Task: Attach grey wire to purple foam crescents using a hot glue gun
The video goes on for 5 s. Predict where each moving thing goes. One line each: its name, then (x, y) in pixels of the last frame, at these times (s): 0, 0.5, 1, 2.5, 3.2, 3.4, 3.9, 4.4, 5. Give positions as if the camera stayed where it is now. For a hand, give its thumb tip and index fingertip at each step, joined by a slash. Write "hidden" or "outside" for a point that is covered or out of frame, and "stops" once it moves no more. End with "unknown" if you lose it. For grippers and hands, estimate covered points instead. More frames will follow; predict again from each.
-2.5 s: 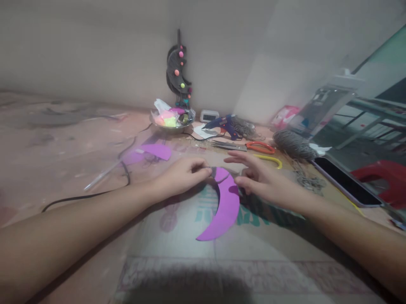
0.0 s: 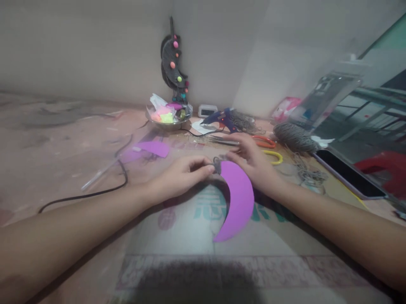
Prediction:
purple foam crescent: (240, 198) (237, 191) (235, 194) (234, 191) (235, 192) (236, 193) (235, 192) (235, 195) (238, 205)
left hand: (215, 169)/(209, 179) (216, 164)/(214, 170) (213, 165)/(209, 173) (213, 165)/(211, 174) (211, 162)/(210, 172) (212, 162)/(209, 174) (208, 157)/(209, 169) (212, 164)/(210, 175) (216, 173)/(211, 180)
right hand: (228, 153)/(223, 148) (223, 165)/(229, 175) (220, 168)/(229, 179) (220, 165)/(228, 176) (221, 164)/(229, 175) (220, 166)/(228, 176) (221, 165)/(230, 176) (221, 166)/(225, 176) (218, 171)/(218, 177)

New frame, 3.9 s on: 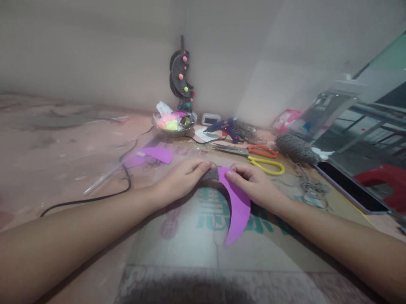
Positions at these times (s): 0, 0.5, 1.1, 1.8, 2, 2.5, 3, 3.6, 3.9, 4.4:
purple foam crescent: (239, 202) (239, 205) (242, 216) (242, 218) (243, 200) (236, 183) (233, 171) (228, 139) (234, 146) (237, 152)
grey yarn strand: (213, 171) (217, 172) (220, 174) (220, 177) (216, 170) (216, 179) (211, 170) (222, 179) (215, 194) (215, 196)
left hand: (213, 165)/(212, 178) (216, 173)/(213, 183) (219, 182)/(214, 188) (217, 183)/(213, 190) (216, 171)/(210, 181) (207, 158)/(208, 180) (207, 162)/(198, 176) (203, 154)/(195, 169) (208, 161)/(202, 172) (210, 166)/(205, 178)
right hand: (225, 174)/(233, 185) (224, 175)/(228, 185) (222, 180)/(222, 186) (224, 177)/(225, 184) (227, 169)/(224, 173) (241, 181)/(238, 182) (227, 189)/(236, 170) (231, 191)/(229, 199) (247, 174)/(245, 173) (228, 139)/(231, 132)

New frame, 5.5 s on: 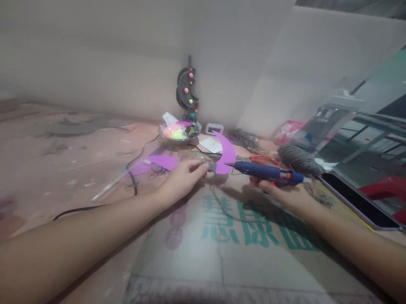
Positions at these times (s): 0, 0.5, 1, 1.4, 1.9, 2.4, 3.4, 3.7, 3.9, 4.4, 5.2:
purple foam crescent: (228, 153) (231, 158) (230, 159) (230, 159) (230, 158) (231, 159) (231, 162) (231, 162) (231, 162) (235, 159) (245, 173)
blue hot glue gun: (266, 173) (260, 184) (258, 185) (257, 185) (258, 184) (259, 183) (261, 182) (262, 181) (262, 182) (266, 181) (296, 142)
left hand: (209, 165)/(203, 178) (211, 168)/(205, 181) (212, 169)/(205, 183) (212, 169)/(206, 182) (212, 169)/(205, 183) (213, 170)/(205, 183) (213, 171)/(207, 184) (213, 172)/(208, 184) (213, 173)/(206, 186) (211, 169)/(204, 182) (215, 176)/(206, 188)
right hand: (257, 180)/(255, 183) (249, 189)/(252, 191) (246, 188)/(251, 190) (245, 189)/(250, 191) (245, 188)/(248, 190) (246, 187)/(248, 190) (247, 184)/(251, 188) (248, 182)/(249, 181) (247, 183)/(248, 181) (252, 185)/(260, 192) (283, 142)/(274, 156)

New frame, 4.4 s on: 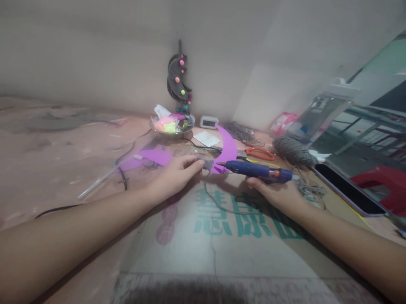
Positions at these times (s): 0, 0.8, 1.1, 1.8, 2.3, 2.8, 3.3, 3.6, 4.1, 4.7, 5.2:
purple foam crescent: (228, 151) (239, 165) (235, 159) (224, 139) (222, 140) (231, 170) (226, 144) (220, 136) (212, 140) (225, 151) (228, 156)
blue hot glue gun: (259, 171) (290, 129) (242, 114) (223, 129) stops
grey yarn strand: (214, 200) (213, 204) (212, 203) (215, 195) (203, 176) (220, 166) (213, 184) (209, 167) (210, 168) (218, 174) (218, 178)
left hand: (204, 162)/(197, 176) (208, 169)/(199, 182) (207, 166)/(198, 179) (206, 157)/(200, 169) (203, 157)/(199, 171) (207, 169)/(201, 181) (204, 160)/(198, 173) (204, 158)/(200, 168) (205, 163)/(201, 175) (210, 177)/(205, 188) (212, 184)/(205, 194)
right hand: (246, 177)/(254, 184) (277, 132)/(269, 147) (235, 123)/(236, 125) unknown

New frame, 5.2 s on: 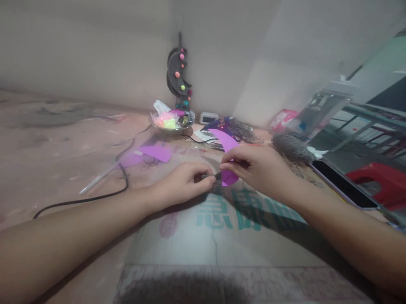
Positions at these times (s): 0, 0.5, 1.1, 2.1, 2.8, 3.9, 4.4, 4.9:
purple foam crescent: (230, 152) (234, 169) (252, 196) (223, 139) (227, 150) (231, 147) stops
grey yarn strand: (219, 174) (222, 177) (233, 188) (215, 163) (216, 178) (218, 173) stops
left hand: (213, 180)/(206, 189) (216, 185)/(209, 194) (224, 207)/(217, 216) (209, 166)/(204, 178) (214, 168)/(218, 162) (213, 175)/(210, 183) stops
right hand: (223, 165)/(223, 168) (224, 163)/(225, 167) (231, 162)/(236, 164) (243, 144)/(236, 150) (223, 171)/(223, 178) (224, 172)/(226, 180) (223, 171)/(226, 182) (219, 176)/(223, 183)

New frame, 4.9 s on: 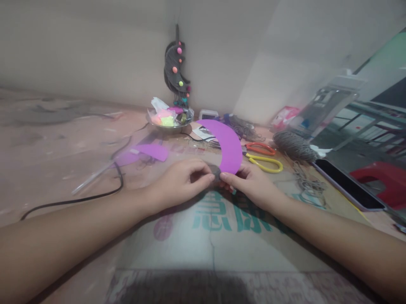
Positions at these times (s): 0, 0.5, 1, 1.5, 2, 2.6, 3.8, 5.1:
grey yarn strand: (215, 173) (215, 169) (214, 170) (213, 168) (209, 172) (212, 166) (205, 168) (211, 170)
left hand: (212, 177)/(207, 185) (211, 172)/(207, 182) (211, 170)/(207, 179) (211, 170)/(207, 179) (212, 177)/(207, 184) (211, 170)/(208, 164) (211, 171)/(208, 176) (212, 175)/(210, 179)
right hand: (217, 176)/(222, 183) (234, 157)/(232, 172) (235, 158)/(232, 178) (225, 165)/(227, 180) (223, 171)/(227, 186) (226, 165)/(229, 179) (227, 165)/(225, 183) (224, 179)/(220, 172)

